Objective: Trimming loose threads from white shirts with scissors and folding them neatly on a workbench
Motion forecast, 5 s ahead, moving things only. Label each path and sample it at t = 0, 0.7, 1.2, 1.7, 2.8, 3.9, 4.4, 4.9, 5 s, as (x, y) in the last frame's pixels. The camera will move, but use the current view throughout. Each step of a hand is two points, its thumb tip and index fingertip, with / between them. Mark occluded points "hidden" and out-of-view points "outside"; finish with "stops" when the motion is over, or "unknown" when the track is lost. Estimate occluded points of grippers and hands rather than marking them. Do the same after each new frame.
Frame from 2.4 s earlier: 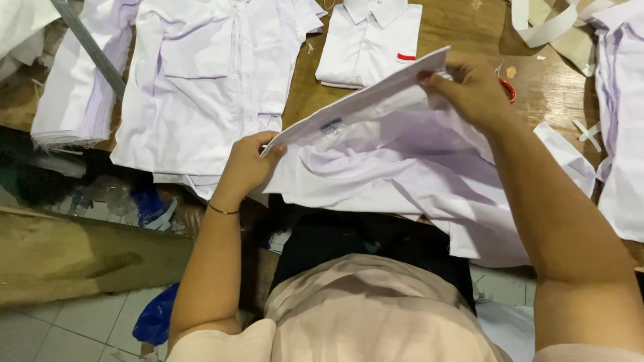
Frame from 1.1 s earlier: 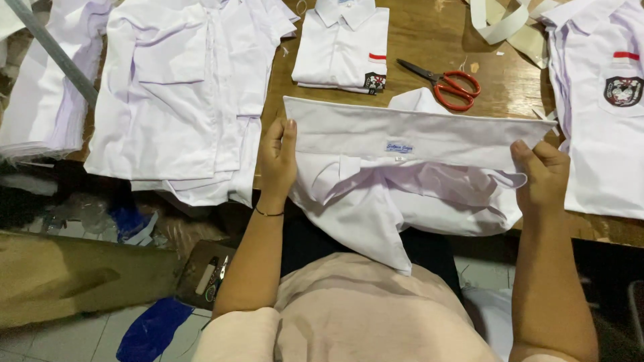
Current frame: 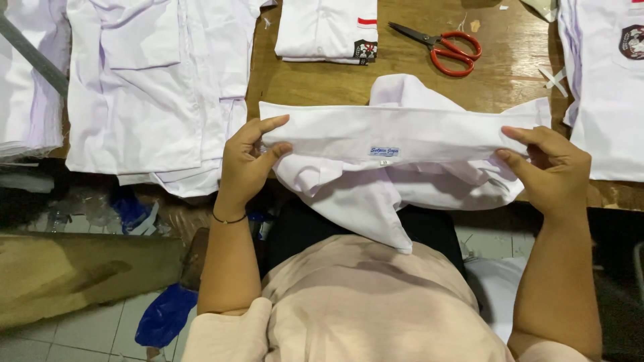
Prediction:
white shirt with crest and red flag patch: (392, 171) (392, 168) (396, 161) (382, 160) (370, 170) (381, 153) (389, 153) (403, 134) (402, 133)
left hand: (291, 145)/(285, 117) (299, 138)/(303, 116) (368, 78)/(373, 77) (286, 83)/(303, 79) (295, 119)/(306, 124) (285, 82)/(289, 71) (311, 69)/(286, 70) (294, 20)/(297, 11) (298, 26)/outside
right hand: (499, 151)/(509, 128) (524, 136)/(532, 140) (445, 154)/(487, 115) (417, 166)/(424, 144) (467, 179)/(474, 182) (516, 149)/(530, 171) (522, 170)/(534, 156) (587, 111)/(602, 98) (587, 97)/(603, 82)

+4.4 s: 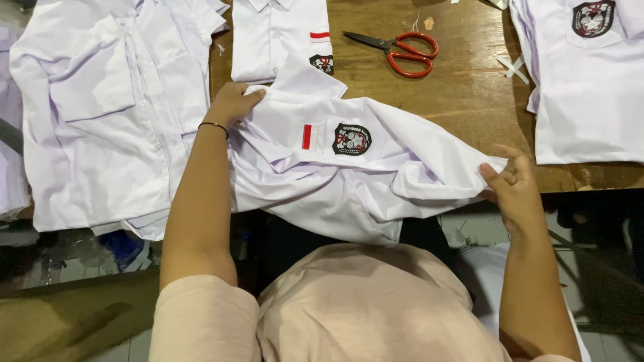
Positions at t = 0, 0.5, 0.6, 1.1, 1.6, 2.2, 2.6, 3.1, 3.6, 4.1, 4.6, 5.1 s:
white shirt with crest and red flag patch: (352, 166) (361, 147) (361, 146) (355, 148) (356, 156) (348, 161) (353, 159) (358, 149) (355, 148) (361, 143) (357, 148) (350, 157)
left hand: (263, 92)/(237, 98) (229, 52)/(232, 41) (237, 56)/(229, 30) (251, 130)/(241, 90) (226, 124)/(239, 118) (203, 128)/(224, 119) (260, 108)/(250, 98) (242, 90)/(232, 102) (257, 87)/(248, 84) (240, 64)/(235, 75) (262, 109)/(266, 108) (234, 146)/(251, 148)
right hand: (484, 166)/(494, 151) (539, 100)/(550, 85) (536, 85)/(549, 69) (479, 144)/(490, 134) (499, 138)/(510, 127) (475, 179)/(475, 160) (492, 115)/(492, 118) (514, 75)/(513, 78) (493, 94)/(494, 100) (505, 114)/(509, 130) (489, 138)/(488, 143) (483, 150)/(491, 161)

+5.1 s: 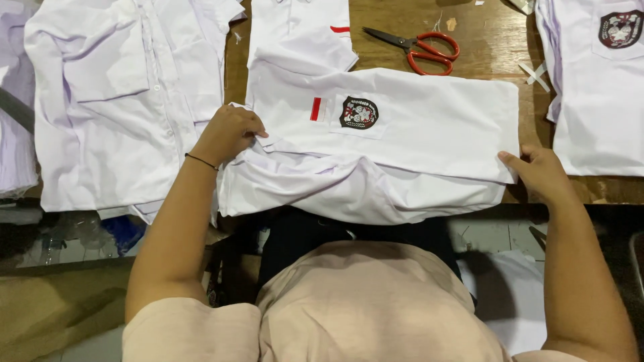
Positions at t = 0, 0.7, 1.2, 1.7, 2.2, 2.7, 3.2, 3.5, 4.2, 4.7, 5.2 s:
white shirt with crest and red flag patch: (367, 154) (371, 154) (376, 142) (374, 141) (377, 143) (377, 143) (377, 143) (377, 143) (371, 149) (373, 150) (389, 127)
left hand: (249, 136)/(265, 139) (272, 69)/(247, 61) (264, 52)/(262, 53) (362, 97)/(376, 82) (374, 118)/(355, 77) (374, 120)/(355, 79) (374, 114)/(356, 79) (388, 116)/(397, 94) (312, 97)/(298, 95) (283, 27)/(262, 56) outside/(295, 6)
right hand: (502, 155)/(509, 167) (516, 101)/(525, 101) (520, 81)/(527, 83) (394, 100)/(400, 75) (453, 104)/(482, 86) (430, 87)/(454, 63) (471, 85)/(507, 64) (393, 108)/(400, 87) (483, 108)/(507, 86) (489, 93)/(518, 78) (523, 59)/(531, 57)

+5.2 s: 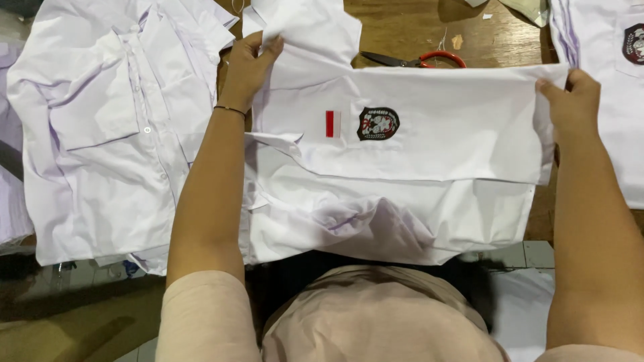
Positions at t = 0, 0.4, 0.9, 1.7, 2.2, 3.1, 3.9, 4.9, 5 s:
white shirt with crest and red flag patch: (392, 166) (388, 137) (372, 150) (369, 163) (361, 192) (379, 182) (395, 146) stops
left hand: (283, 37)/(285, 46) outside/(248, 20) (264, 172)/(267, 170) (328, 252)/(325, 250) (332, 299)/(324, 292) (254, 243)/(253, 232) (270, 144)/(228, 123) (283, 201)/(284, 192) (270, 203)/(275, 195)
right hand: (537, 82)/(546, 80) (542, 33)/(549, 34) (391, 228)/(392, 218) (327, 277)/(329, 253) (356, 274)/(352, 274) (511, 298)/(495, 291) (539, 154)/(540, 147) (523, 220)/(528, 211) (536, 218)/(549, 201)

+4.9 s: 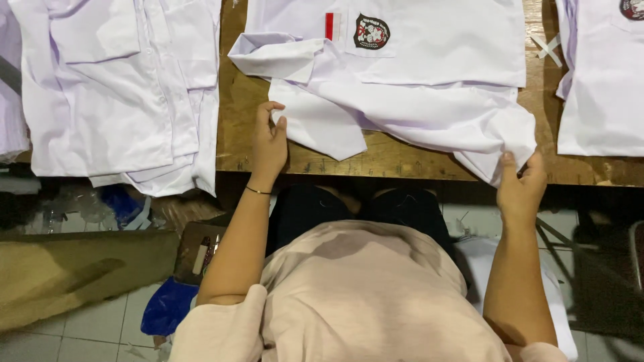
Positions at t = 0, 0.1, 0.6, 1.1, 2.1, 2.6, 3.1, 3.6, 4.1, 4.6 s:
white shirt with crest and red flag patch: (392, 75) (392, 78) (388, 85) (389, 86) (381, 85) (385, 90) (390, 79) (389, 85) (384, 83) (371, 79)
left hand: (282, 119)/(283, 110) (269, 118)/(274, 111) (253, 163)/(261, 160) (286, 109)/(286, 109) (235, 74)/(233, 84) (266, 74)/(257, 78) (265, 67)/(253, 73) (278, 76)/(268, 80) (293, 90)/(275, 71) (270, 84)/(268, 78)
right hand: (509, 155)/(515, 148) (521, 149)/(535, 134) (527, 131)/(526, 150) (538, 132)/(538, 155) (522, 135)/(528, 154) (523, 106)/(526, 122) (539, 101)/(541, 110) (525, 99)/(539, 94) (326, 73)/(329, 68) (286, 49)/(289, 49)

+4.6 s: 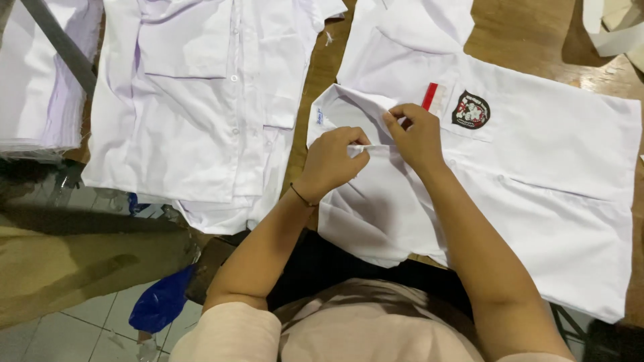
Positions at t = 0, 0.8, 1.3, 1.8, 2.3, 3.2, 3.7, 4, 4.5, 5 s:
white shirt with crest and red flag patch: (473, 171) (469, 158) (477, 165) (474, 160) (449, 147) (450, 166) (452, 171) (455, 170) (463, 169) (465, 166)
left hand: (367, 156)/(366, 149) (370, 138)/(369, 133) (373, 140)/(370, 136) (368, 133)/(373, 132) (367, 131)/(370, 131) (369, 128)/(371, 129) (367, 131)/(368, 138) (365, 129)/(365, 142) (373, 136)/(390, 122) (370, 122)/(376, 123)
right hand: (386, 116)/(389, 116) (374, 136)/(380, 136) (378, 131)/(382, 133) (373, 128)/(381, 131) (371, 123)/(373, 126) (374, 129)/(377, 131) (367, 134)/(372, 138) (373, 132)/(376, 136) (382, 134)/(382, 135) (386, 123)/(386, 121)

